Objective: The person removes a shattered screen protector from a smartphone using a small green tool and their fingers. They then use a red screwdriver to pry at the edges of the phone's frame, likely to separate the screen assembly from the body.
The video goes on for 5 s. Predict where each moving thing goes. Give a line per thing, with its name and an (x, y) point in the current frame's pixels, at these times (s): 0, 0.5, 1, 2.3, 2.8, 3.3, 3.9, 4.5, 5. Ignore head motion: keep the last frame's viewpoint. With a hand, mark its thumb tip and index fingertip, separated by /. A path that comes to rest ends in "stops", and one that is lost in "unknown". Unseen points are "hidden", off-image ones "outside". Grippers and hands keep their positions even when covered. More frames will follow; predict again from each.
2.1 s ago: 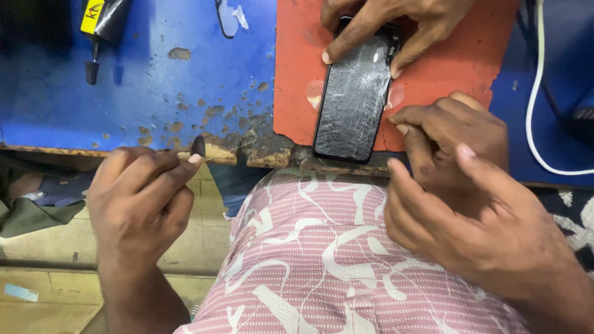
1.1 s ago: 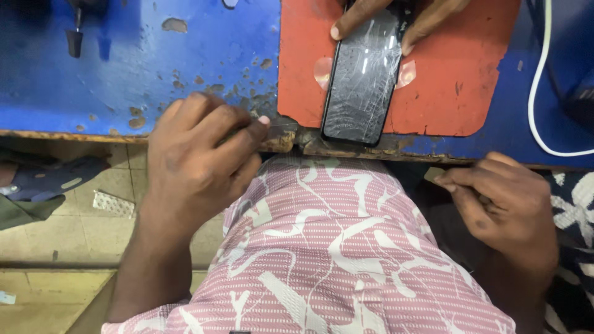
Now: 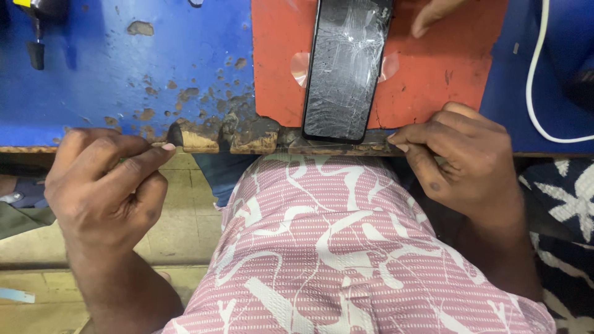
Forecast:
thin cutting wire: (283, 146) hidden hidden (340, 60) (315, 51) (307, 49) (349, 43) hidden hidden
left hand: (150, 165)/(164, 145) (153, 159)/(167, 142) (152, 152)/(168, 130) (196, 46)/(211, 27) (164, 40)/(186, 10) (165, 42)/(187, 14) (210, 55)/(223, 37) (200, 64)/(214, 39) (244, 126)/(248, 108)
right hand: (405, 139)/(400, 135) (399, 109)/(410, 99) (393, 97)/(416, 86) (470, 52)/(476, 53) (435, 93)/(431, 84) (429, 72)/(416, 72) (474, 34)/(459, 38) (462, 110)/(438, 95) (475, 108)/(453, 96)

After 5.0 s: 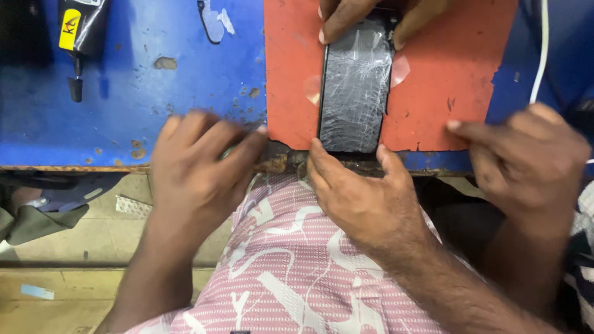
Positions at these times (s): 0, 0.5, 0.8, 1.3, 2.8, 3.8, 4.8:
left hand: (259, 148)/(263, 133) (251, 203)/(262, 183) (227, 217)/(239, 205) (233, 199)/(248, 181) (290, 237)/(300, 229) (275, 235)/(286, 225) (180, 161)/(193, 159)
right hand: (481, 136)/(459, 124) (457, 77)/(440, 72) (419, 107)/(408, 100) (437, 137)/(426, 127) (319, 182)/(309, 174) (315, 104)/(312, 112) (377, 109)/(356, 102)

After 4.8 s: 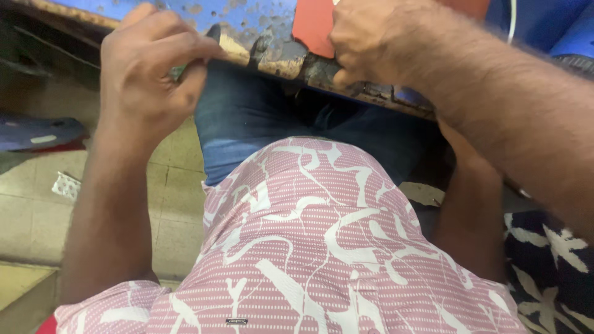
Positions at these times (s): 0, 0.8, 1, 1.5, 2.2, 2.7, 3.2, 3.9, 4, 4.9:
small green wire spool: (176, 71) (181, 6) (227, 34) (232, 11) outside outside outside outside outside outside
thin cutting wire: hidden hidden hidden hidden hidden hidden (342, 29) (346, 15) (350, 16) (385, 21)
left hand: (195, 58)/(213, 54) (225, 13)/outside (246, 69)/(265, 26) (209, 58)/(232, 50) outside outside outside outside outside outside
right hand: (387, 65)/(366, 61) (343, 121)/(341, 94) (365, 104)/(352, 93) (388, 71)/(346, 74) (381, 137)/(378, 112) (388, 73)/(351, 51) (375, 111)/(351, 83) (397, 90)/(373, 68) (388, 93)/(373, 67) (402, 70)/(346, 70)

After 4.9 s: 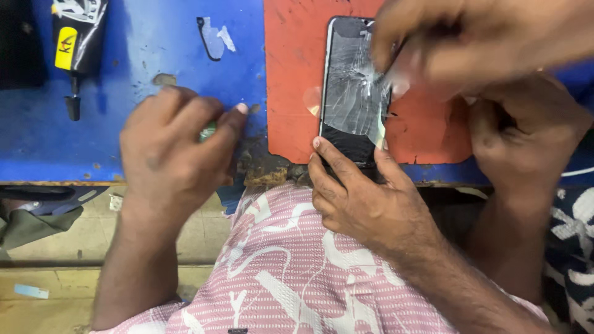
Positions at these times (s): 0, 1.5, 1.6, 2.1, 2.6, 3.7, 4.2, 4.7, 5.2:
small green wire spool: (207, 132) (209, 108) (224, 105) (185, 90) hidden (159, 77) (204, 94) (172, 71) (221, 93)
thin cutting wire: (353, 115) hidden hidden hidden hidden hidden hidden hidden (367, 80)
left hand: (224, 124)/(233, 111) (233, 102)/(241, 87) (237, 93)/(247, 81) (218, 82)/(227, 74) (218, 89)/(237, 71) (190, 79)/(202, 69) (227, 81)/(227, 83) (208, 82)/(211, 77) (238, 79)/(245, 79)
right hand: (381, 150)/(324, 152) (343, 195)/(333, 178) (341, 203)/(334, 181) (346, 207)/(329, 185) (343, 210)/(331, 185) (331, 210)/(335, 183) (338, 209)/(334, 180) (342, 204)/(336, 183) (347, 205)/(335, 184)

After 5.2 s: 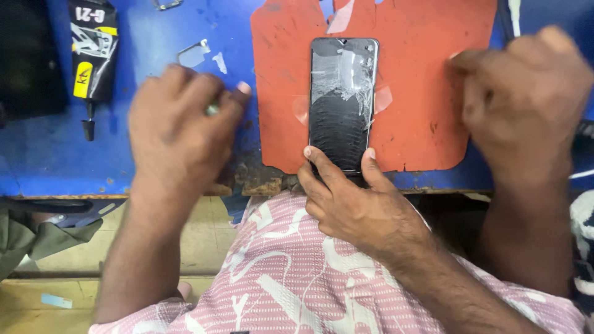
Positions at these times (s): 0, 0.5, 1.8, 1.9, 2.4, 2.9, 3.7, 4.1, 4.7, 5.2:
small green wire spool: (212, 109) (214, 140) (193, 101) (208, 107) (217, 105) (189, 78) (168, 48) (183, 60) (187, 107) (225, 128)
thin cutting wire: (348, 91) (360, 91) (332, 87) (350, 81) (360, 75) (333, 75) (315, 59) (328, 69) (348, 83) (364, 95)
left hand: (226, 97)/(233, 96) (234, 148)/(262, 119) (216, 96)/(230, 69) (229, 103)/(244, 78) (231, 104)/(250, 77) (208, 82)/(224, 50) (191, 54)/(205, 23) (209, 55)/(218, 34) (215, 119)/(229, 87) (246, 135)/(256, 111)
right hand: (340, 210)/(327, 190) (354, 195)/(327, 178) (376, 135)/(319, 149) (376, 135)/(320, 144) (342, 187)/(331, 171) (323, 179)/(321, 164) (324, 181)/(320, 165) (320, 181)/(320, 166) (324, 181)/(320, 161) (329, 187)/(322, 165)

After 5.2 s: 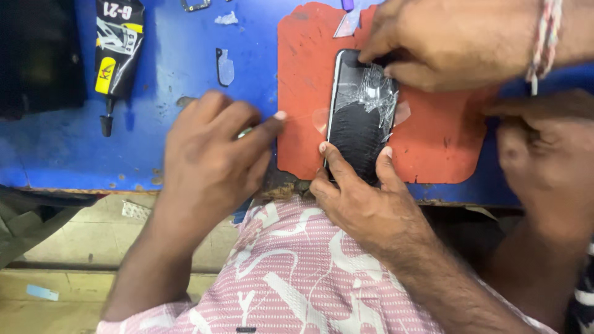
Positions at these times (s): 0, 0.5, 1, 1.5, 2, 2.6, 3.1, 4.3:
small green wire spool: (245, 133) (242, 134) (238, 134) (196, 144) (238, 170) (233, 159) hidden (199, 61)
thin cutting wire: (382, 108) hidden hidden hidden (363, 99) (368, 99) (361, 84) hidden
left hand: (264, 140)/(277, 118) (221, 177)/(233, 154) (260, 140)/(276, 117) (222, 149)/(234, 123) (258, 180)/(272, 155) (256, 169)/(270, 143) (247, 124)/(244, 111) (216, 57)/(216, 42)

